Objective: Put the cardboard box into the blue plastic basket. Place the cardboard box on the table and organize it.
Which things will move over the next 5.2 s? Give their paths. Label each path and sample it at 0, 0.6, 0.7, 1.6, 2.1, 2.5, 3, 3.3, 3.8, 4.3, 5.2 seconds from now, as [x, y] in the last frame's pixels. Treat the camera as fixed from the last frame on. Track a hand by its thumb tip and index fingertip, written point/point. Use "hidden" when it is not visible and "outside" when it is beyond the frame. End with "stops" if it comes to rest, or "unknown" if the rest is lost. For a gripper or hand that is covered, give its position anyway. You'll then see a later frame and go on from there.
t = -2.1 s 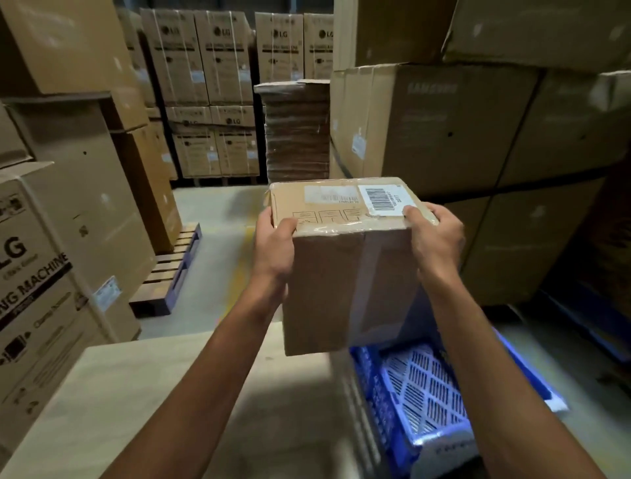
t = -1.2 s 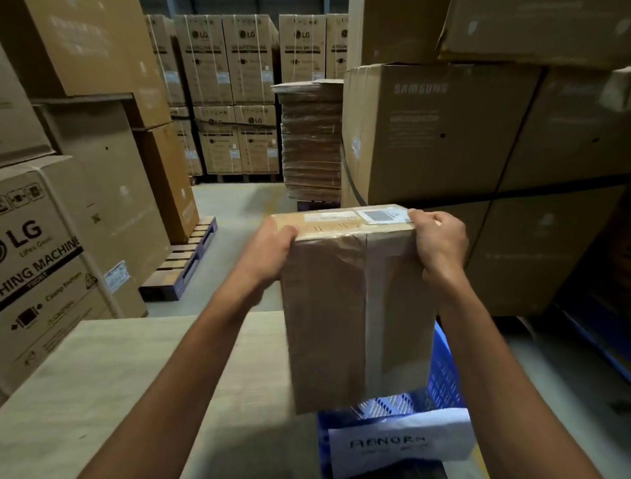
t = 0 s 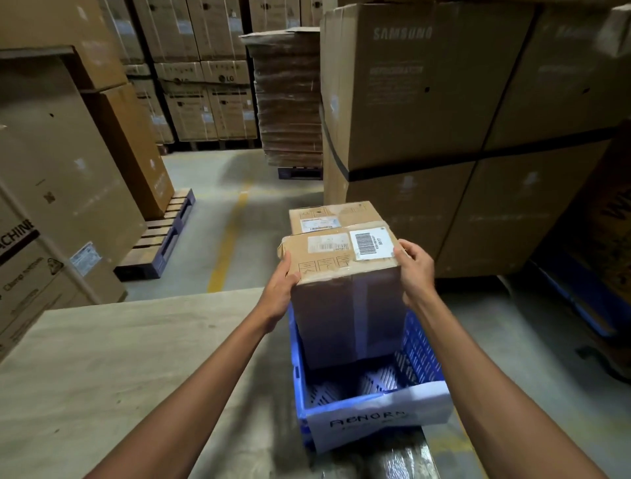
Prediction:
taped PICO cardboard box with UN 3481 mark: hidden hidden hidden outside outside outside outside outside outside outside [143, 371]
left hand: [296, 276]/[290, 253] [331, 282]/[325, 260] [333, 281]/[327, 259] outside outside outside outside outside outside outside [42, 412]/[31, 415]
right hand: [395, 249]/[395, 243] [354, 276]/[359, 262] [354, 275]/[361, 259] outside unknown

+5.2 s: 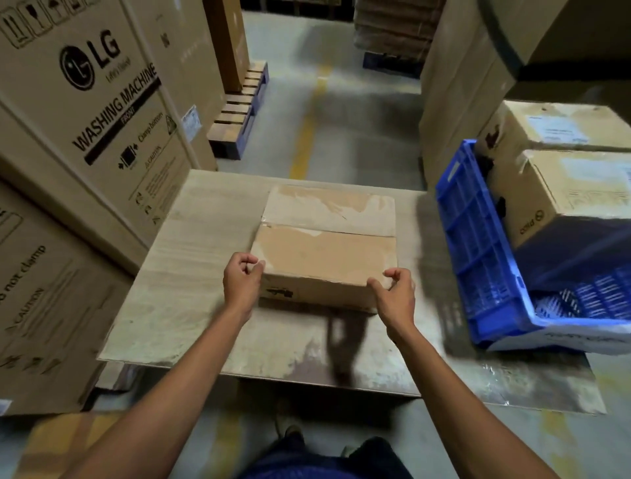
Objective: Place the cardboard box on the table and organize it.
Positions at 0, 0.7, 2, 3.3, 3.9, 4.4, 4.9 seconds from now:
left hand: [261, 264]/[256, 264] [291, 254]/[295, 247] [349, 230]/[349, 206] [310, 249]/[307, 224] [305, 242]/[301, 212] [284, 223]/[257, 207] [251, 190]/[257, 210]
right hand: [372, 280]/[384, 273] [314, 257]/[324, 252] [352, 225]/[359, 203] [308, 255]/[318, 235] [330, 254]/[345, 231] [343, 245]/[369, 227] [381, 213]/[415, 210]

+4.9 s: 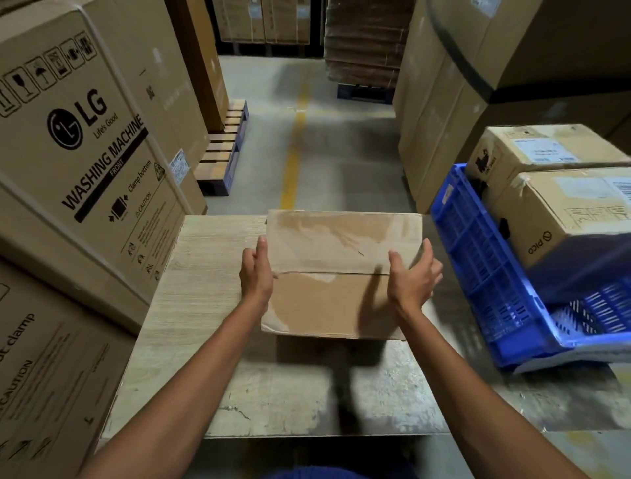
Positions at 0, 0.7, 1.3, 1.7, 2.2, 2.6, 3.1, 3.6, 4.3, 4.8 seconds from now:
taped PICO cardboard box with UN 3481 mark: [341, 275] [334, 257] [332, 255] [335, 256] [334, 256] [336, 255] [334, 254] [334, 255] stops
left hand: [259, 238]/[265, 256] [265, 254]/[257, 250] [296, 258]/[292, 255] [302, 244]/[298, 232] [311, 229]/[304, 213] [327, 234]/[329, 230] [340, 251]/[331, 256] [361, 238]/[362, 230] [301, 222]/[269, 198] [287, 216]/[271, 214]
right hand: [393, 249]/[425, 241] [397, 260]/[415, 259] [314, 258]/[321, 256] [306, 251]/[311, 240] [315, 242]/[318, 231] [334, 240]/[344, 221] [349, 248]/[359, 250] [367, 238]/[375, 234] [368, 232]/[409, 215] [387, 224]/[411, 223]

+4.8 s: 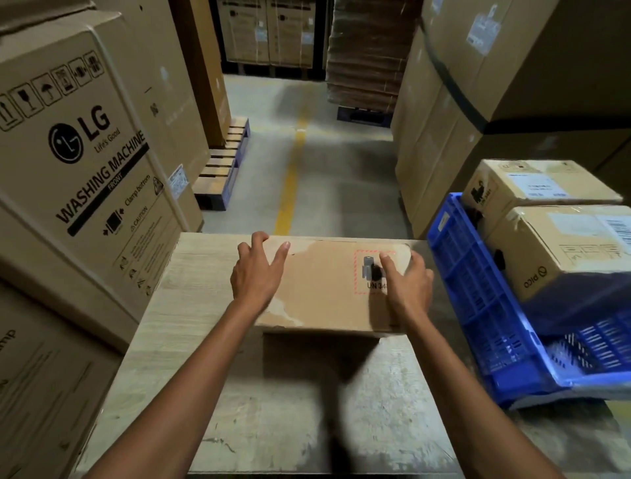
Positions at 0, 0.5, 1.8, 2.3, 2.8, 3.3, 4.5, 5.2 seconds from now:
taped PICO cardboard box with UN 3481 mark: [331, 286] [327, 297] [326, 299] [327, 299] [326, 300] [325, 302] [335, 291] [328, 292]
left hand: [284, 242]/[267, 239] [277, 305]/[264, 306] [314, 287]/[308, 266] [332, 289]/[333, 263] [330, 308]/[334, 289] [346, 313]/[350, 303] [284, 243]/[262, 234] [265, 282]/[251, 273]
right hand: [384, 253]/[408, 251] [376, 309]/[400, 309] [297, 312]/[312, 273] [325, 298]/[339, 266] [336, 312]/[346, 309] [355, 312]/[364, 304] [372, 258]/[401, 238] [386, 278]/[405, 284]

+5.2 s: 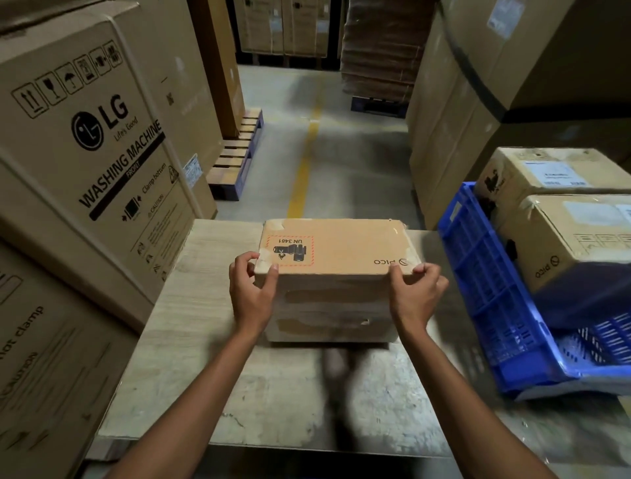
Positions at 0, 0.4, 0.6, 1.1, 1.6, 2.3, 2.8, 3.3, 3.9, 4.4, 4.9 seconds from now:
taped PICO cardboard box with UN 3481 mark: [335, 277] [333, 279] [332, 278] [332, 279] [332, 279] [331, 278] [328, 278] [335, 279] [356, 249] [347, 259] [344, 261]
left hand: [274, 264]/[260, 256] [275, 288]/[278, 282] [295, 288]/[294, 275] [298, 258]/[300, 237] [336, 255]/[334, 240] [353, 277]/[349, 279] [364, 258]/[361, 244] [297, 243]/[278, 223] [287, 267]/[275, 258] [319, 228]/[320, 213] [334, 269]/[338, 261]
right hand: [393, 264]/[413, 270] [358, 286]/[361, 280] [310, 284]/[314, 274] [303, 267]/[311, 258] [335, 260]/[341, 237] [358, 285]/[362, 281] [366, 263]/[372, 247] [379, 269]/[395, 261] [370, 195]/[379, 181] [369, 239]/[370, 234] [360, 266]/[358, 256]

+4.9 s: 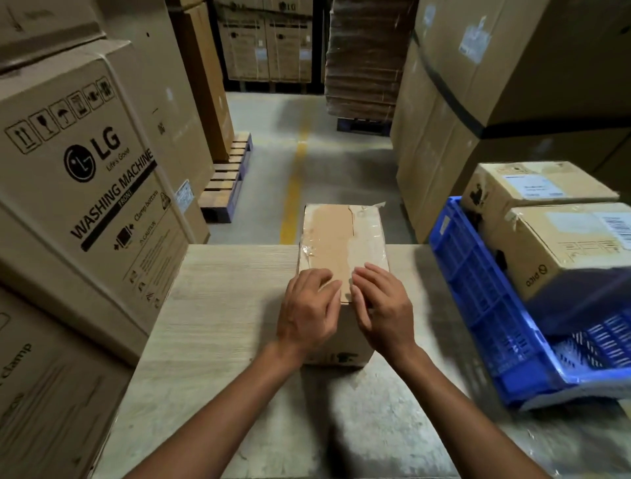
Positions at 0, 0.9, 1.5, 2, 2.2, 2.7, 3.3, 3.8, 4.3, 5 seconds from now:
taped PICO cardboard box with UN 3481 mark: [341, 281] [343, 283] [342, 285] [339, 301] [333, 316] [332, 328] [331, 293] [328, 272] stops
left hand: [333, 290]/[335, 281] [340, 244]/[339, 227] [298, 230]/[310, 242] [271, 255]/[305, 264] [279, 283]/[306, 288] [277, 274]/[293, 295] [273, 224]/[306, 235] [285, 247]/[293, 247] [322, 268]/[315, 256] [322, 233]/[319, 224]
right hand: [357, 285]/[355, 275] [345, 242]/[352, 241] [371, 229]/[387, 240] [412, 255]/[377, 273] [390, 291]/[362, 313] [386, 283]/[367, 301] [397, 230]/[364, 247] [369, 248]/[366, 248] [333, 274]/[337, 267] [327, 230]/[334, 224]

